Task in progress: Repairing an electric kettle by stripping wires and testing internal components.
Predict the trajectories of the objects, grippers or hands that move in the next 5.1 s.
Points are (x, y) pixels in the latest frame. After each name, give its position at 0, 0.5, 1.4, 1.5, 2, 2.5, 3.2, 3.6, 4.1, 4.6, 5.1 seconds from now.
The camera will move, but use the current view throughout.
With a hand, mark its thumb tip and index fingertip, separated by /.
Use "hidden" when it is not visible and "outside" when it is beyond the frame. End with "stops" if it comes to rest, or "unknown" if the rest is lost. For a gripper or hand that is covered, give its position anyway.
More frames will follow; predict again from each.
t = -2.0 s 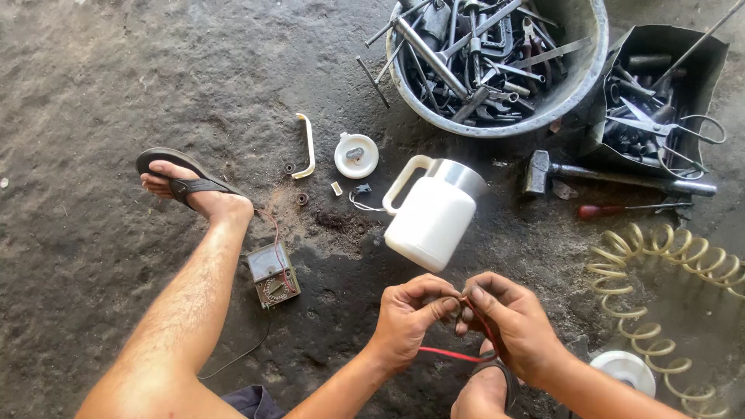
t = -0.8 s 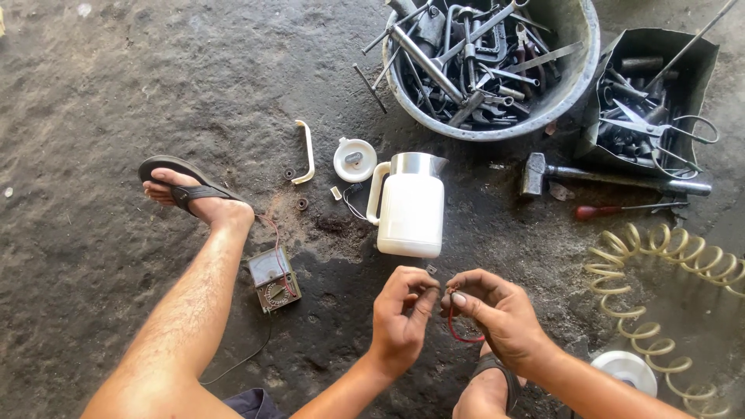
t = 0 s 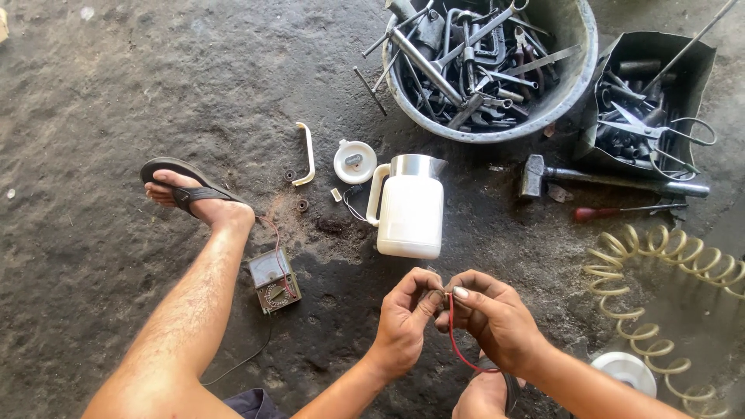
red wire: (455, 347) (465, 352) (441, 298) (442, 299) (451, 341) (475, 368) (364, 307) (399, 271) (437, 231) (380, 254) (408, 298)
large metal scissors: (653, 133) (653, 133) (653, 133) (653, 133) (653, 133) (653, 133) (653, 133) (648, 156) (642, 184) (636, 212) outside
left hand: (441, 294)/(438, 292) (444, 311)/(446, 300) (434, 298)/(430, 291) (437, 303)/(433, 289) (436, 302)/(435, 297) (429, 303)/(426, 296) (428, 274)/(436, 270) (461, 256)/(471, 245) (458, 257)/(460, 251) (424, 289)/(431, 272) (439, 325)/(447, 315)
right hand: (463, 289)/(452, 286) (457, 298)/(450, 303) (449, 307)/(444, 296) (450, 303)/(444, 294) (447, 301)/(443, 293) (438, 299)/(433, 307) (592, 171)/(592, 162) unknown

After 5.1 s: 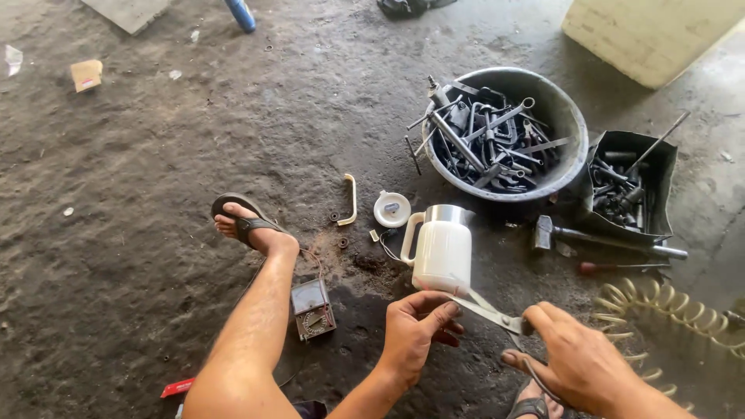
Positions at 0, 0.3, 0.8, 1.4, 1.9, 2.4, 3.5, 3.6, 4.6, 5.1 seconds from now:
red wire: (426, 287) (438, 284) (435, 283) (446, 293) (441, 293) (426, 287) (469, 346) (466, 340) (488, 316) (484, 312)
large metal scissors: (513, 326) (499, 321) (501, 314) (508, 321) (503, 324) (503, 321) (498, 322) (499, 321) (483, 330) (505, 304)
left hand: (451, 305)/(456, 301) (458, 311)/(464, 309) (453, 313)/(460, 308) (450, 310)/(456, 311) (451, 309)/(456, 311) (452, 307)/(460, 307) (449, 308)/(455, 313) (452, 311)/(456, 314) (466, 310)/(458, 311) (467, 310)/(450, 320)
right hand: (507, 356)/(531, 322) (493, 358)/(516, 325) (501, 353)/(517, 321) (510, 348)/(521, 319) (515, 344)/(522, 320) (511, 332)/(524, 314) (516, 325)/(523, 319) (511, 325)/(522, 317) (481, 338)/(492, 327) (492, 306)/(518, 310)

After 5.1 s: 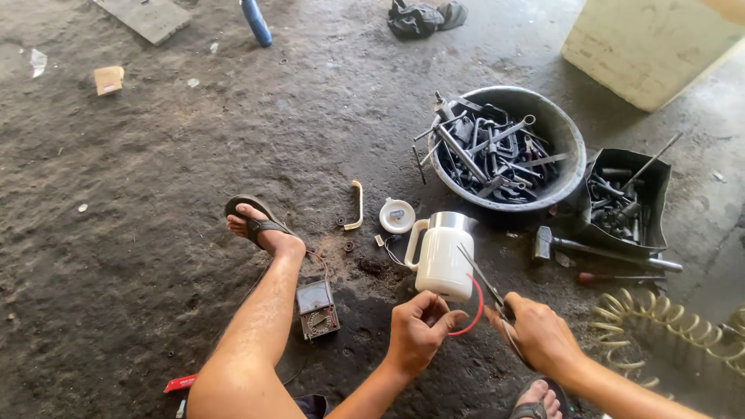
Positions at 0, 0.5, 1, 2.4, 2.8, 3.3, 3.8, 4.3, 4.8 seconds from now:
red wire: (478, 314) (398, 293) (444, 331) (488, 367) (450, 294) (455, 321) (453, 310) (445, 325) (455, 297)
large metal scissors: (499, 305) (483, 356) (439, 346) stops
left hand: (462, 313)/(446, 322) (442, 300)/(448, 291) (454, 309)/(456, 301) (447, 310)/(451, 307) (450, 309)/(450, 303) (451, 306)/(448, 306) (449, 313)/(445, 308) (445, 313)/(441, 311) (421, 283)/(416, 282)
right hand: (486, 311)/(511, 316) (504, 379)/(520, 364) (459, 323)/(449, 311) (454, 326)/(453, 322) (457, 314)/(458, 311) (462, 299)/(458, 298) (475, 287)/(464, 291) (465, 290)/(454, 304) (445, 303)/(443, 280)

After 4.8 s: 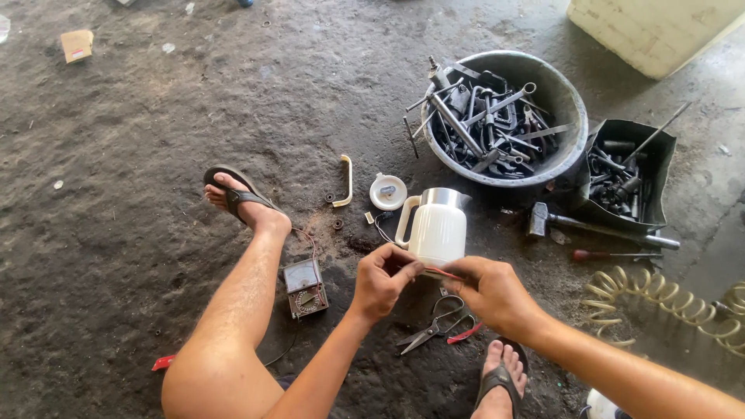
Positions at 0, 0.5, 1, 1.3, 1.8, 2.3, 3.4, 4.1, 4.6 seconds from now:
red wire: (454, 282) (478, 286) (496, 303) (478, 307) (485, 317) (488, 311) (477, 306) (470, 287) (463, 287)
white electric kettle: (439, 229) (439, 229) (439, 229) (435, 228) (484, 229) (486, 227) (478, 223) stops
black kettle switch with wires: (384, 215) (384, 215) (375, 191) (410, 195) (493, 198) (495, 197) (499, 196) (498, 195) (490, 200)
left hand: (419, 266)/(415, 265) (361, 233)/(359, 235) (366, 222)/(361, 217) (396, 231)/(392, 227) (460, 248)/(455, 247) (479, 255)/(474, 248) (474, 249)/(476, 247) (471, 247)/(472, 247) (467, 243)/(468, 247)
right hand: (443, 288)/(442, 264) (474, 270)/(471, 265) (502, 279)/(489, 285) (482, 283)/(467, 282) (501, 279)/(482, 274) (505, 274)/(486, 275) (499, 265)/(483, 268) (485, 248)/(484, 242) (478, 254)/(475, 248)

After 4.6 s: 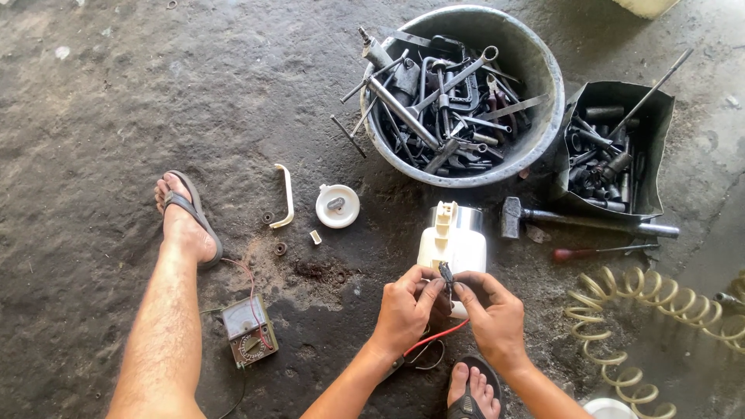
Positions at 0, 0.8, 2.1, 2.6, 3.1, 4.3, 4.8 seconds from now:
red wire: (438, 335) (449, 321) (443, 333) (445, 346) (451, 329) (422, 276) (425, 274)
black kettle switch with wires: (446, 274) (445, 271) (447, 285) (447, 297) (438, 288) (436, 279) (434, 281)
left hand: (440, 281)/(443, 284) (445, 290)/(443, 278) (442, 289)/(442, 276) (427, 299)/(440, 291) (429, 299)/(435, 288) (428, 289)/(426, 285) (426, 288)/(426, 292)
right hand: (457, 288)/(455, 278) (460, 285)/(456, 276) (457, 289)/(453, 280) (451, 298)/(447, 291) (451, 292)/(436, 283) (442, 293)/(443, 266) (437, 297)/(432, 273)

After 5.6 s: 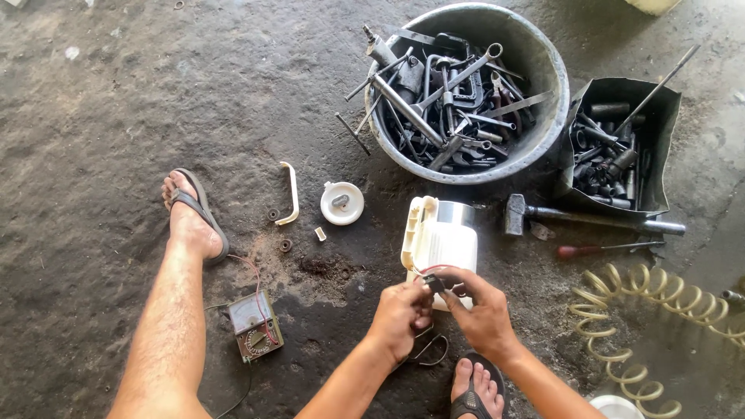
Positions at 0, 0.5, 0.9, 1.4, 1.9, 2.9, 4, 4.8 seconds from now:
red wire: (433, 269) (422, 272) (417, 273) (414, 271) (403, 268) (406, 269) (430, 312) (430, 316)
black kettle switch with wires: (434, 283) (436, 274) (432, 280) (428, 267) (420, 268) (425, 272) stops
left hand: (425, 286)/(424, 293) (430, 289)/(427, 281) (422, 287)/(425, 290) (421, 283)/(419, 273) (411, 276)/(420, 283) (408, 279)/(412, 287) (423, 278)/(421, 277) (429, 283)/(425, 274)
right hand: (441, 297)/(437, 271) (443, 290)/(443, 266) (440, 293)/(438, 272) (432, 282)/(433, 264) (432, 281)/(431, 265) (435, 284)/(434, 270) (441, 289)/(441, 288) (437, 291)/(438, 284)

